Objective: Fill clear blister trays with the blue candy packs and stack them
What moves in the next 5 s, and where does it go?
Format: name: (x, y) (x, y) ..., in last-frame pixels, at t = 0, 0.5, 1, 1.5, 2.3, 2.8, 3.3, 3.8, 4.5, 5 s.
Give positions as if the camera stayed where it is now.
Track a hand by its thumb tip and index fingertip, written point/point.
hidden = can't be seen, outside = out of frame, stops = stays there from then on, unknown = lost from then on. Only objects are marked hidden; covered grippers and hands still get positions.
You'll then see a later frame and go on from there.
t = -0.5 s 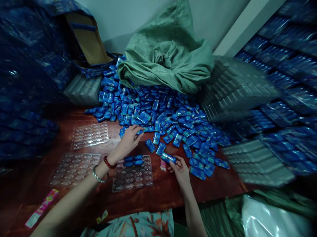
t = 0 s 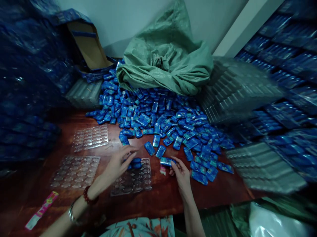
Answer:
blue candy pack: (167, 162) (171, 159) (176, 141) (178, 142) (166, 153) (136, 176) stops
blue candy pack: hidden hidden hidden (151, 128) (129, 135) (122, 178) (127, 174) stops
left hand: (134, 153)/(138, 152) (138, 117)/(141, 117) (130, 118)/(131, 118) (153, 129)/(155, 128) (127, 136)/(131, 132) (118, 181)/(124, 174) (122, 180)/(131, 174) (117, 152)/(122, 144) (134, 114)/(135, 108) (134, 116)/(136, 112)
right hand: (171, 161)/(171, 157) (173, 160)/(175, 158) (182, 137)/(180, 138) (183, 138)/(182, 141) (166, 154)/(166, 149) (144, 179)/(138, 175) (136, 178)/(131, 174) (148, 162)/(144, 155) (142, 128)/(142, 120) (148, 119)/(148, 116)

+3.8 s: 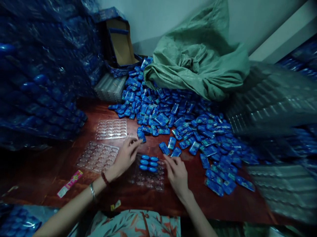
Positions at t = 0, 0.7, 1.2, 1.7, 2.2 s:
blue candy pack: hidden hidden (155, 112) (126, 145) (137, 180)
blue candy pack: hidden hidden hidden (177, 133) (160, 147)
left hand: (138, 146)/(143, 140) (155, 112)/(155, 107) (154, 114)/(156, 110) (126, 147)/(124, 142) (131, 184)/(138, 178)
right hand: (166, 161)/(163, 154) (160, 128)/(161, 120) (168, 119)/(168, 117) (175, 132)/(173, 131) (159, 150)/(158, 143)

